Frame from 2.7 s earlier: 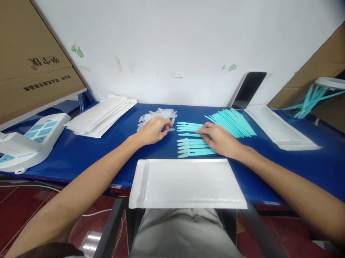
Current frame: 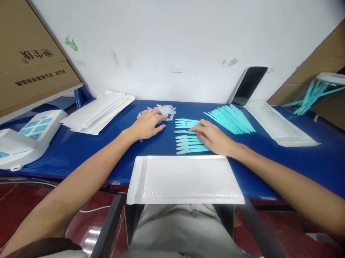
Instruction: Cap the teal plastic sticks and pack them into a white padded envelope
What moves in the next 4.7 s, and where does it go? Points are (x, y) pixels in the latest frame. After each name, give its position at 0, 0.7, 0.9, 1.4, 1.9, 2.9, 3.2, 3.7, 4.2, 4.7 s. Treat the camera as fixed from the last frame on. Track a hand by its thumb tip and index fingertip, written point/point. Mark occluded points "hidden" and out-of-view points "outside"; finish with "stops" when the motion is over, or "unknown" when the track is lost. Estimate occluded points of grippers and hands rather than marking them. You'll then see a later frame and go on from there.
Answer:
teal plastic stick: (191, 127) (191, 127) (191, 127) (196, 131) (194, 125) (198, 126) (194, 125) (195, 130) stops
clear plastic cap: hidden (166, 124) (167, 125) (169, 128) (172, 119) (186, 125) (180, 124) (183, 131) stops
left hand: (165, 125)/(166, 119) (164, 124)/(165, 122) (165, 125)/(165, 126) (167, 128)/(168, 129) (171, 122)/(173, 119) (183, 127)/(182, 129) (174, 123)/(177, 120) (167, 127)/(167, 123) (162, 125)/(169, 130) (165, 126)/(172, 124)
right hand: (196, 132)/(187, 133) (199, 130)/(190, 130) (201, 129)/(194, 128) (201, 130)/(200, 131) (203, 124)/(200, 124) (199, 128)/(192, 127) (199, 127)/(191, 125) (199, 130)/(192, 130) (199, 129)/(198, 126) (200, 128)/(194, 128)

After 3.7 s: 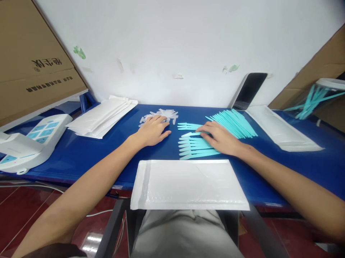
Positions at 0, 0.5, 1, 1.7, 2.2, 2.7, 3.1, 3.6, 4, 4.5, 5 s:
teal plastic stick: (194, 128) (194, 128) (196, 131) (200, 132) (199, 126) (200, 125) (198, 126) (197, 134) stops
clear plastic cap: hidden (171, 130) (170, 131) (173, 119) (179, 119) (181, 122) (182, 126) (186, 134) stops
left hand: (170, 132)/(169, 127) (164, 130)/(172, 134) (168, 130)/(175, 128) (172, 122)/(173, 123) (174, 122)/(173, 120) (175, 126)/(173, 127) (177, 128)/(171, 134) (185, 136)/(178, 139) (168, 126)/(157, 132) (176, 132)/(178, 124) (170, 131)/(172, 131)
right hand: (201, 134)/(195, 134) (201, 133)/(200, 130) (203, 132)/(196, 132) (203, 131)/(200, 133) (203, 127)/(201, 128) (206, 126)/(202, 127) (204, 129)/(200, 127) (200, 135)/(194, 135) (203, 131)/(196, 131) (201, 133)/(192, 133) (205, 131)/(199, 131)

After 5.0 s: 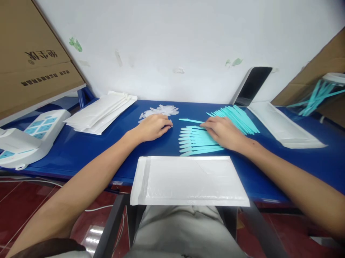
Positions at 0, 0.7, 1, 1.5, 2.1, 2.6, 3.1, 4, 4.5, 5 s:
clear plastic cap: hidden (174, 125) (174, 125) (180, 124) (182, 126) (183, 125) (187, 122) (186, 126) (186, 126) hidden
clear plastic cap: hidden hidden hidden hidden hidden hidden hidden hidden (173, 114) (178, 121)
left hand: (170, 127)/(172, 127) (167, 126)/(171, 128) (168, 125)/(174, 124) (178, 124)/(176, 126) (182, 127)/(183, 125) (184, 130)/(186, 125) (166, 114)/(167, 115) (169, 125)/(170, 120) (172, 119)/(175, 115) (178, 123)/(175, 122)
right hand: (206, 127)/(200, 128) (205, 126)/(202, 128) (205, 124)/(201, 127) (205, 125)/(197, 125) (202, 125)/(197, 125) (201, 126)/(194, 125) (203, 123)/(195, 121) (199, 126)/(194, 125) (208, 123)/(199, 121) (203, 124)/(199, 125)

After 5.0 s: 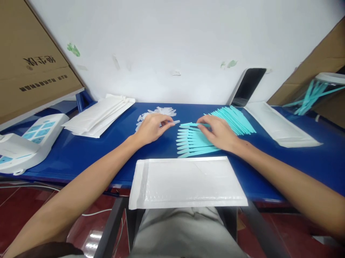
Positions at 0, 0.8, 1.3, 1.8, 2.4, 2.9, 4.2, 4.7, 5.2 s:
white padded envelope: (186, 183) (186, 183) (186, 183) (186, 183) (186, 183) (186, 183) (186, 183) (187, 176) (184, 162)
bundle of capped teal sticks: hidden hidden (198, 140) (197, 141) (193, 136) (190, 136) (192, 132) (202, 124) (230, 110)
clear plastic cap: (176, 123) (184, 126) (185, 125) hidden hidden hidden hidden hidden hidden
left hand: (175, 125)/(172, 124) (180, 128)/(184, 124) (176, 131)/(180, 123) (186, 160)/(192, 129) (186, 147)/(189, 128) (183, 141)/(187, 130) (180, 133)/(179, 128) (184, 160)/(173, 148) (178, 145)/(188, 146)
right hand: (200, 125)/(197, 126) (196, 126)/(190, 127) (202, 125)/(194, 122) (197, 131)/(192, 125) (194, 144)/(188, 126) (193, 140)/(185, 133) (196, 138)/(197, 135) (195, 136)/(201, 126) (213, 107)/(217, 121)

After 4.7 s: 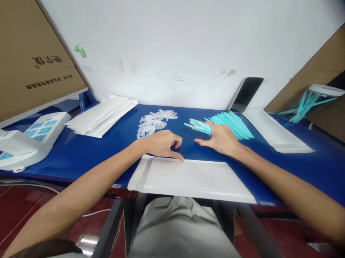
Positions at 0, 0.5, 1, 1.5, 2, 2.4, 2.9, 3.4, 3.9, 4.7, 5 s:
white padded envelope: (188, 178) (184, 164) (181, 160) (174, 152) (173, 148) stops
bundle of capped teal sticks: (203, 128) (229, 115) (231, 116) (231, 116) (233, 117) (230, 119) (221, 124) (222, 123) (219, 131) (224, 126) (225, 118)
left hand: (185, 162)/(174, 150) (179, 148)/(189, 149) (182, 163)/(188, 142) (179, 148)/(182, 134) (179, 143)/(182, 132) (208, 154)/(195, 145) (213, 150)/(197, 148) (251, 118)/(250, 114) (241, 113)/(247, 117) (245, 107)/(266, 99) (247, 109)/(254, 90)
right hand: (195, 139)/(202, 130) (214, 112)/(217, 125) (212, 114)/(218, 120) (215, 111)/(217, 118) (213, 113)/(221, 119) (207, 120)/(218, 122) (198, 130)/(206, 125) (194, 133)/(204, 132) (204, 131)/(209, 137) (205, 133)/(214, 136) (200, 133)/(210, 135)

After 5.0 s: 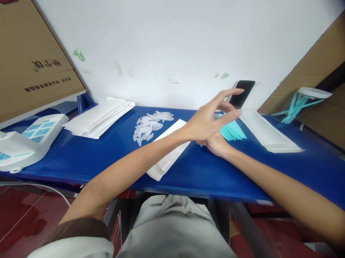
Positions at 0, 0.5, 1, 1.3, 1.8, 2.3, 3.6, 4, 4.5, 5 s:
white padded envelope: (169, 149) (167, 149) (177, 157) (181, 160) (180, 165) (189, 121) (162, 155) (158, 153) (160, 158) (164, 158)
bundle of capped teal sticks: (218, 119) (213, 127) (219, 125) (219, 128) (219, 127) hidden (202, 134) (202, 137) (203, 137) (202, 140)
left hand: (234, 111)/(242, 94) (182, 139)/(185, 139) (188, 146)/(195, 135) (190, 149)/(196, 151) (197, 156)/(199, 152) (176, 113)/(167, 117) (184, 141)/(179, 143) (178, 140)/(180, 141) (180, 149)/(188, 146) (184, 148)/(187, 146)
right hand: (193, 133)/(203, 136) (194, 130)/(209, 138) (198, 127)/(210, 136) (201, 126)/(217, 135) (201, 125)/(212, 134) (205, 121)/(213, 125) (192, 138)/(201, 140) (204, 139)/(206, 140) (200, 127)/(209, 136) (201, 132)/(203, 138)

